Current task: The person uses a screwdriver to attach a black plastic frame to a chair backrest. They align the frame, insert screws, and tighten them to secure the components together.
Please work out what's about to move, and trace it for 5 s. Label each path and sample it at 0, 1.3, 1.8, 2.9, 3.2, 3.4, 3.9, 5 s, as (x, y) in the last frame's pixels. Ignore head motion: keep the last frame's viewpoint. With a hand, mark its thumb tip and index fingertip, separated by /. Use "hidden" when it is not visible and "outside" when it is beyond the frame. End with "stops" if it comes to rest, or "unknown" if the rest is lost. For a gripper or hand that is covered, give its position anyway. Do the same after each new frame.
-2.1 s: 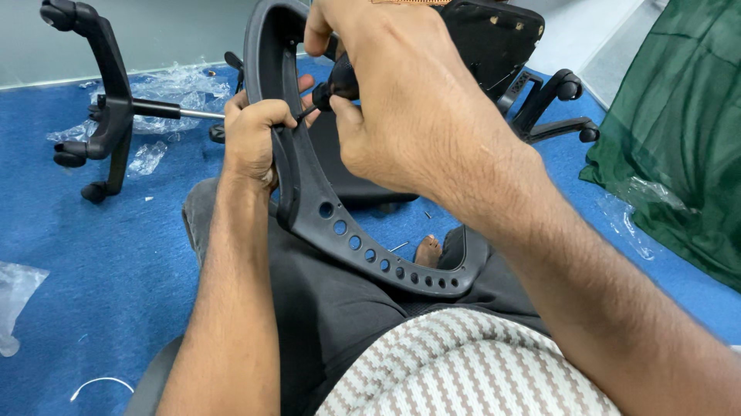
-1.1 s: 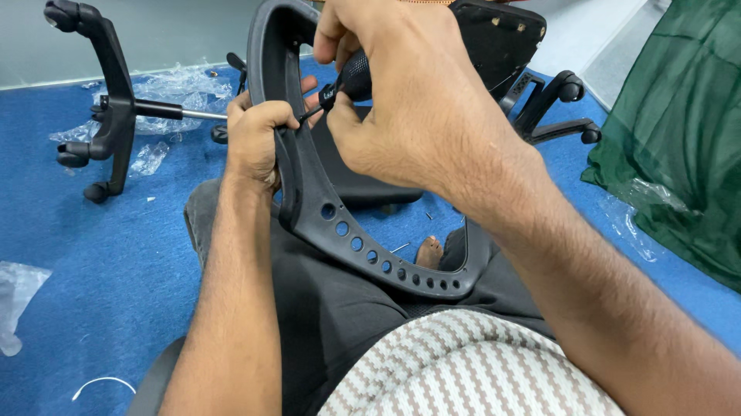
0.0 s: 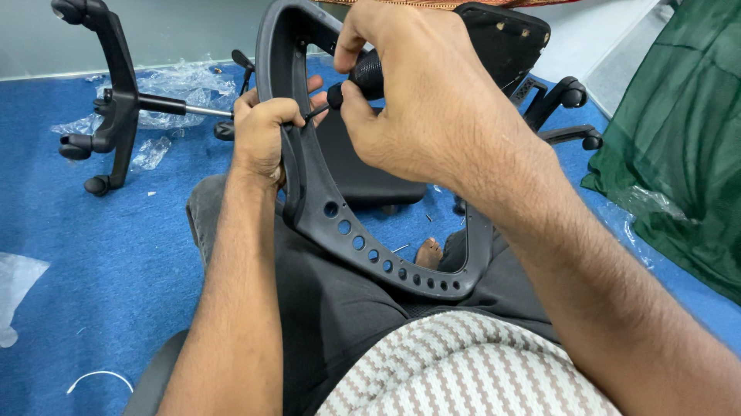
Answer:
black plastic chair frame with holes: (316, 194) (316, 195) (316, 194) (317, 193) (318, 194) (318, 194) (316, 198) (337, 203)
black-handled screwdriver: (361, 79) (381, 78) (378, 56) (369, 105) (391, 98) (377, 109) (439, 48) (353, 120)
left hand: (294, 117)/(306, 84) (293, 118)/(309, 82) (292, 117)/(308, 82) (293, 119)/(310, 82) (294, 118)/(310, 81) (293, 119)/(311, 83) (292, 125)/(306, 86) (318, 106)/(327, 112)
right hand: (348, 85)/(354, 53) (376, 47)/(398, 48) (387, 76)/(382, 28) (390, 67)/(403, 77) (374, 109)/(374, 46) (388, 74)/(404, 74) (426, 55)/(451, 35) (339, 125)/(346, 128)

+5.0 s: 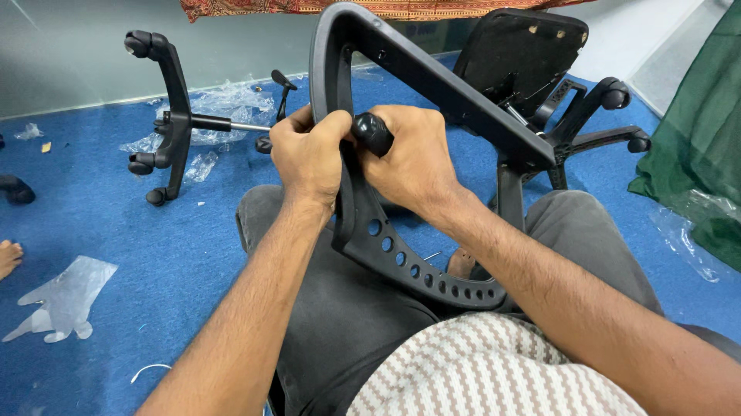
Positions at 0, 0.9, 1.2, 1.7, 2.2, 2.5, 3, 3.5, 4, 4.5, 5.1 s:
black-handled screwdriver: (374, 134) (359, 131) (364, 135) (366, 127) (366, 135) (381, 128) (382, 132) (382, 133) (381, 128) (394, 125) (447, 78)
left hand: (342, 122)/(350, 127) (335, 95)/(348, 118) (336, 96)/(346, 125) (337, 99)/(351, 121) (337, 100)/(348, 122) (338, 100)/(350, 120) (339, 102)/(348, 125) (340, 104)/(352, 125) (342, 110)/(352, 125) (337, 109)/(347, 121) (329, 96)/(349, 122)
right hand: (360, 139)/(368, 142) (357, 145)/(373, 138) (361, 142)/(375, 138) (357, 139)/(372, 145) (364, 145)/(376, 135) (354, 136)/(373, 151) (353, 138)/(363, 155) (359, 142)/(364, 152) (357, 138)/(372, 154) (375, 139)/(376, 123) (422, 74)/(480, 34)

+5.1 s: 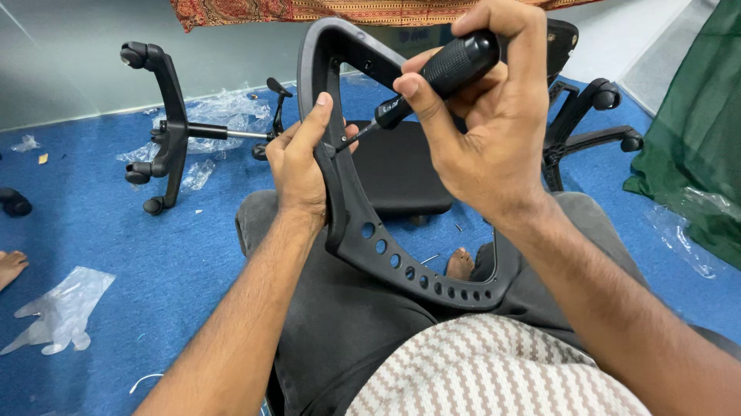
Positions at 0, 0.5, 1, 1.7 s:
black-handled screwdriver: (431, 81) (436, 88) (437, 88) (421, 96)
left hand: (320, 101)/(341, 126) (321, 101)/(342, 126) (321, 102)/(341, 126) (329, 116)/(336, 128)
right hand: (407, 78)/(461, 37) (407, 85)/(463, 49) (402, 86)/(459, 48) (415, 91)/(420, 52)

